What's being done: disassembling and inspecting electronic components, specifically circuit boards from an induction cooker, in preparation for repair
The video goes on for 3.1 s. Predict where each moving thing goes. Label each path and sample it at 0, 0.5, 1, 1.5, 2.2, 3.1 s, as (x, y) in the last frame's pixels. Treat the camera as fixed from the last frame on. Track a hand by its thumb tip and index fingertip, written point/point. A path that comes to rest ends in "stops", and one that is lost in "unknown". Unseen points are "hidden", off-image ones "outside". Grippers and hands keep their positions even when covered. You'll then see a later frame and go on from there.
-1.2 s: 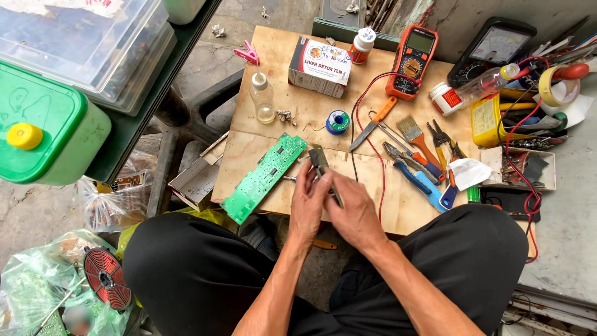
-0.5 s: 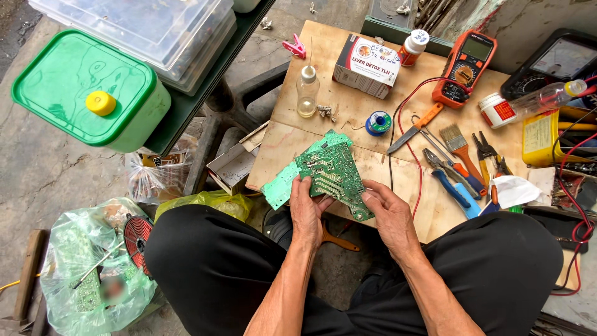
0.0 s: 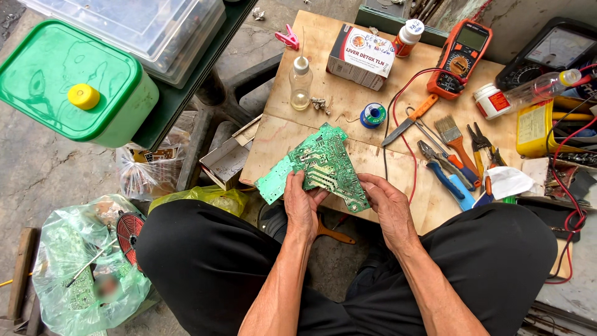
main circuit board, green underside and brown component side: (329, 170) (328, 168) (330, 166) (372, 159) (379, 159) (379, 159)
long narrow green circuit board: (288, 168) (288, 168) (288, 168) (299, 156) (307, 134) (309, 135)
purple-handled screwdriver: hidden hidden hidden (339, 177) (331, 178) (492, 120)
left hand: (302, 174)/(303, 170) (300, 174)/(304, 173) (302, 170)/(300, 167) (316, 165)/(294, 141) (304, 153)/(300, 120) (347, 154)/(342, 144)
right hand: (367, 186)/(360, 175) (363, 192)/(362, 176) (354, 197)/(359, 173) (386, 174)/(372, 177) (344, 187)/(338, 171) (497, 146)/(495, 130)

